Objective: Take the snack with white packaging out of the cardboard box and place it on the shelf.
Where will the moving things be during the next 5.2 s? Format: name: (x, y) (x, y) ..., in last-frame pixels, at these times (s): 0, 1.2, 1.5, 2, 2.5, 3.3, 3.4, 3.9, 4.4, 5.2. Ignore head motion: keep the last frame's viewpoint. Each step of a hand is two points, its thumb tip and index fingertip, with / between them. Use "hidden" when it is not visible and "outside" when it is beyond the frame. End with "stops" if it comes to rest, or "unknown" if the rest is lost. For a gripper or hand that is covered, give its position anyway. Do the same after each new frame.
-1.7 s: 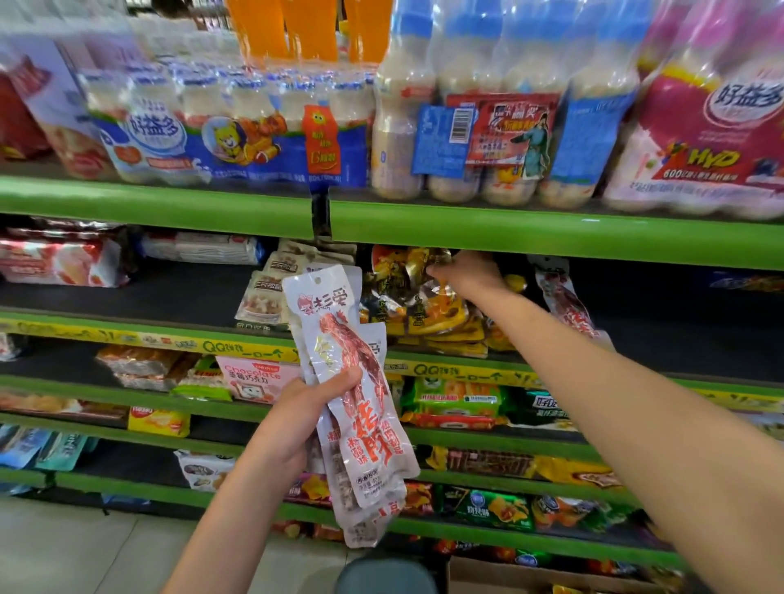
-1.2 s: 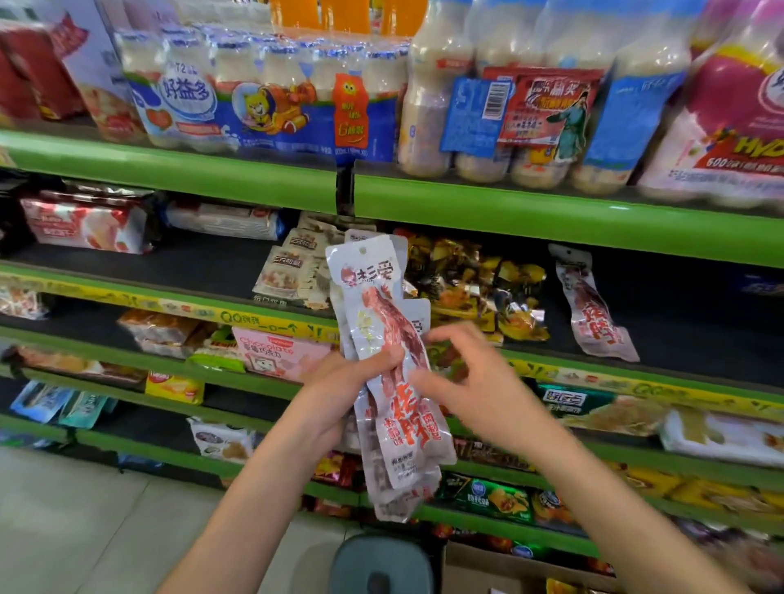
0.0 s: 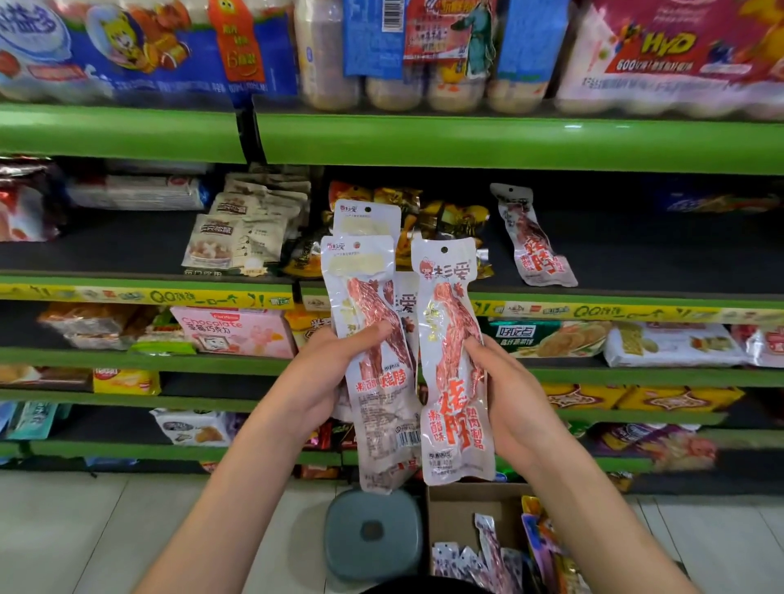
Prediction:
bunch of white snack packets: (371, 349) (373, 343) (367, 343) (359, 341) (362, 338) (407, 328) (415, 323) (419, 334) (434, 335) (556, 342)
white snack packet with red print: (453, 360) (431, 361) (425, 363) (414, 362) (416, 356) (486, 316) (518, 299) (549, 230) (547, 233) outside
left hand: (392, 327)/(397, 322) (410, 346)/(409, 326) (404, 343)/(405, 330) (397, 338)/(398, 323) (400, 337)/(400, 322) (438, 308)/(437, 300) (438, 300)/(435, 295) (437, 311)/(437, 301) (454, 310)/(452, 301) (575, 324)/(577, 322)
right hand: (460, 341)/(446, 329) (448, 344)/(423, 336) (444, 344)/(420, 336) (439, 345)/(414, 335) (440, 342)/(417, 335) (471, 335)/(465, 327) (499, 311)/(490, 305) (550, 210)/(553, 220) (559, 227)/(567, 222) (562, 383)/(573, 310)

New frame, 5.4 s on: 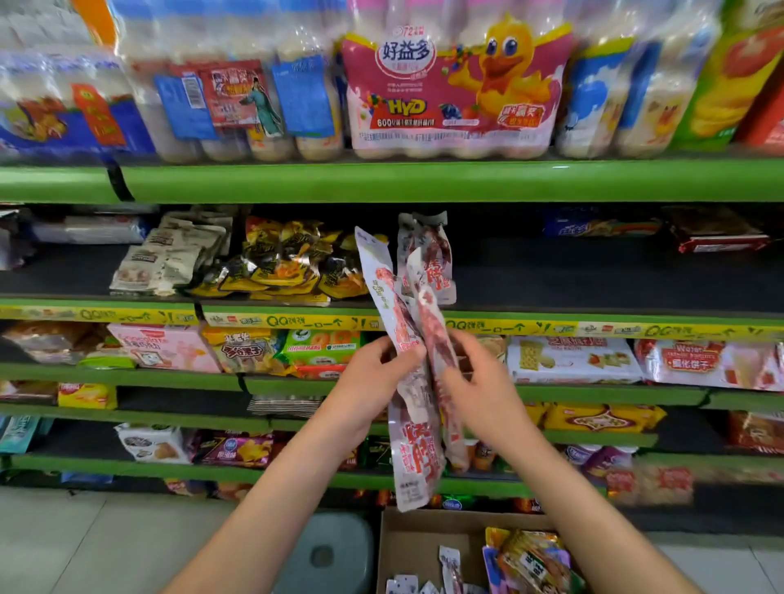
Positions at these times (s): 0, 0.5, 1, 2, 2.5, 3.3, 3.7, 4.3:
bunch of white snack packets: (399, 361) (382, 348) (376, 348) (377, 348) (379, 347) (352, 339) (354, 338) (394, 332)
white snack packet with red print: (439, 361) (441, 357) (429, 347) (430, 339) (432, 337) (482, 254) (471, 262) (463, 259)
left hand: (420, 345)/(426, 343) (389, 344)/(383, 340) (380, 356)/(381, 343) (386, 314)/(379, 318) (388, 318)/(382, 321) (350, 317)/(346, 317) (351, 311)/(346, 313) (392, 311)/(398, 316)
right hand: (436, 358)/(424, 332) (448, 363)/(434, 339) (439, 353)/(425, 330) (446, 329)/(430, 324) (448, 326)/(433, 323) (495, 252)/(484, 250) (482, 243)/(482, 236) (394, 356)/(400, 327)

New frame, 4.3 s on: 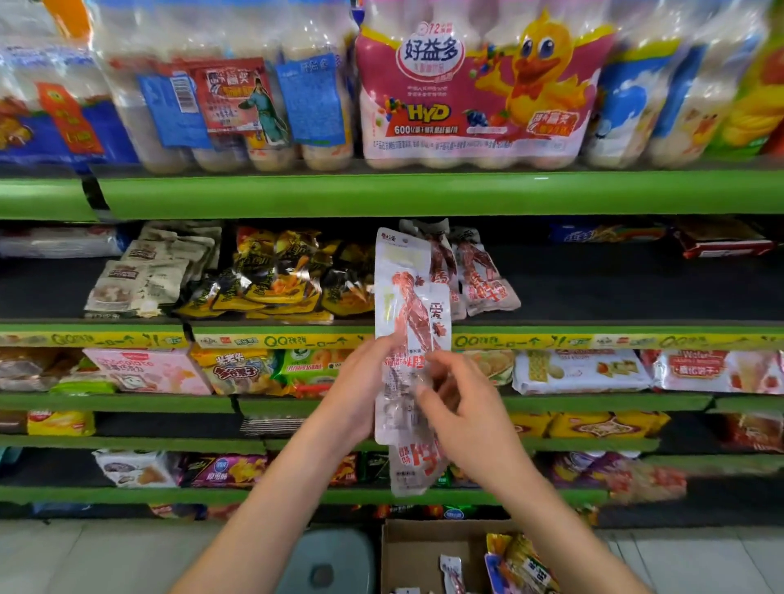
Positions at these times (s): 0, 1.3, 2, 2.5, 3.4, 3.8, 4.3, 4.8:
bunch of white snack packets: (409, 355) (396, 360) (403, 359) (408, 360) (427, 372) (409, 345) (472, 273) (489, 270)
white snack packet with red print: hidden (473, 365) (473, 364) (476, 364) (473, 391) (493, 368) (545, 274) (522, 269)
left hand: (406, 332)/(411, 336) (387, 349)/(394, 327) (392, 348)/(402, 326) (399, 350)/(405, 324) (434, 363)/(446, 360) (407, 339)/(421, 334) (462, 268)/(470, 256) (476, 252)/(473, 249)
right hand: (413, 383)/(417, 350) (488, 416)/(473, 388) (501, 402)/(479, 380) (503, 399)/(481, 379) (471, 403)/(455, 376) (495, 399)/(486, 350) (555, 273)/(563, 261) (534, 272)/(533, 267)

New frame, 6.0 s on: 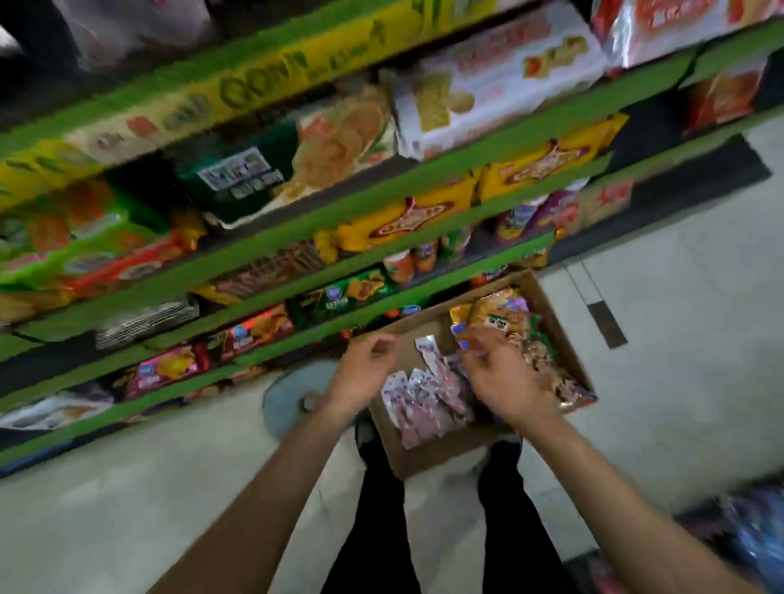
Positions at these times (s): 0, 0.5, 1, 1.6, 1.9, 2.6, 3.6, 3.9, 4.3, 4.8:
bunch of white snack packets: (425, 394) (425, 394) (418, 396) (420, 395) (423, 398) (427, 386) (534, 331) (513, 285) (349, 207) (198, 283)
white snack packet with red print: hidden hidden hidden hidden hidden hidden (620, 280) (667, 225) (610, 59) (381, 122)
right hand: (463, 356)/(456, 345) (453, 409)/(455, 396) (429, 391)/(444, 369) (430, 411)/(429, 406) (424, 410)/(428, 412) (428, 412)/(433, 403) (528, 367)/(516, 332) (511, 359)/(492, 271) (419, 311)/(394, 199) (313, 319)/(246, 231)

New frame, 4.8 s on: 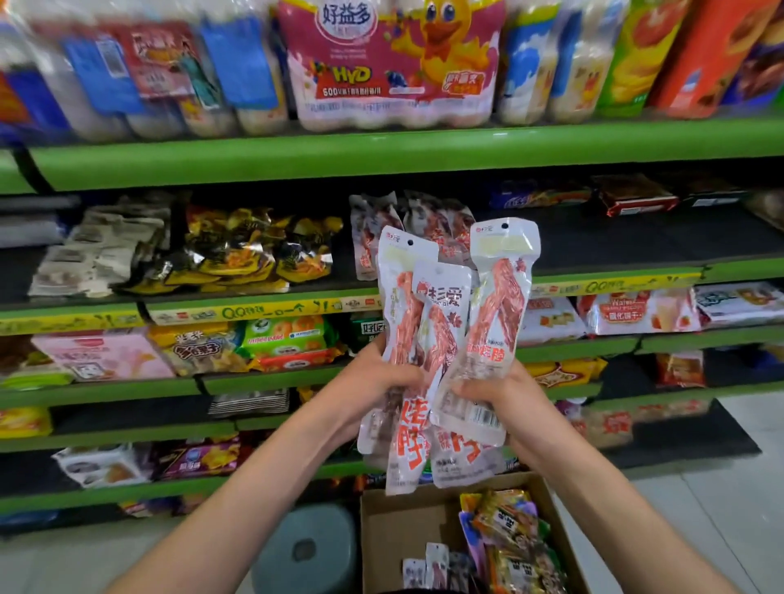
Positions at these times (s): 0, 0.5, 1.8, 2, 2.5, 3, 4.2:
bunch of white snack packets: (435, 358) (406, 353) (358, 351) (345, 350) (332, 353) stops
white snack packet with red print: (492, 331) (452, 322) (418, 319) (421, 308) (370, 307) (402, 346) (400, 320)
left hand: (433, 383)/(431, 346) (414, 361)/(404, 335) (404, 337)/(399, 328) (377, 333)/(384, 336) (368, 338)/(373, 326) (363, 325)/(359, 324) (369, 335)/(338, 332)
right hand: (449, 388)/(437, 350) (431, 347)/(421, 331) (415, 339)/(394, 336) (403, 341)/(399, 331) (377, 344)/(390, 314) (400, 348)/(412, 341) (424, 325)/(409, 316)

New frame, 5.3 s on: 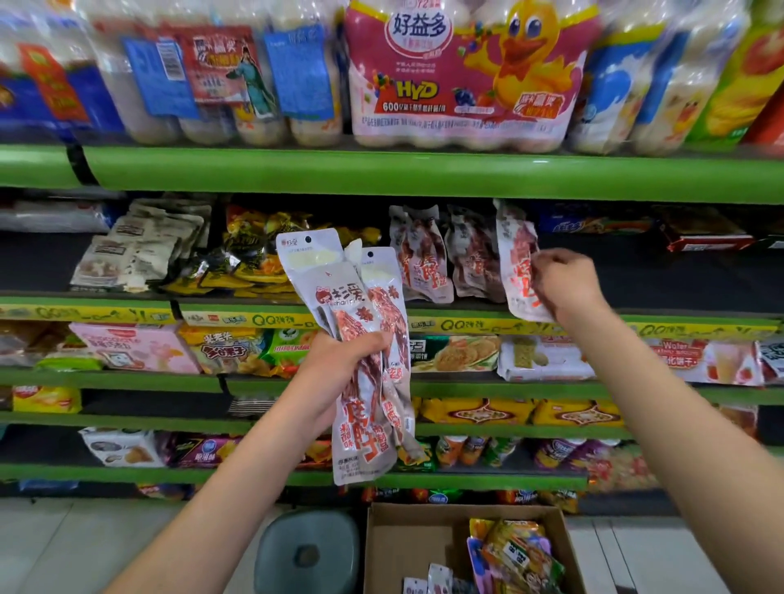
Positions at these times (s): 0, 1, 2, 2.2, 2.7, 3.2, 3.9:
bunch of white snack packets: (355, 349) (380, 356) (368, 359) (367, 365) (367, 362) (346, 351) (336, 343)
white snack packet with red print: hidden (420, 344) (447, 377) (454, 377) (444, 354) (457, 360) (458, 312)
left hand: (391, 337)/(373, 327) (404, 334)/(414, 331) (407, 346)/(407, 329) (413, 351)/(419, 341) (416, 355)/(420, 334) (385, 342)/(384, 323) (369, 323)/(363, 310)
right hand: (533, 263)/(521, 265) (415, 359)/(403, 358) (426, 406)/(443, 344) (422, 413)/(461, 333) (435, 380)/(426, 346) (465, 359)/(441, 348) (446, 314)/(440, 312)

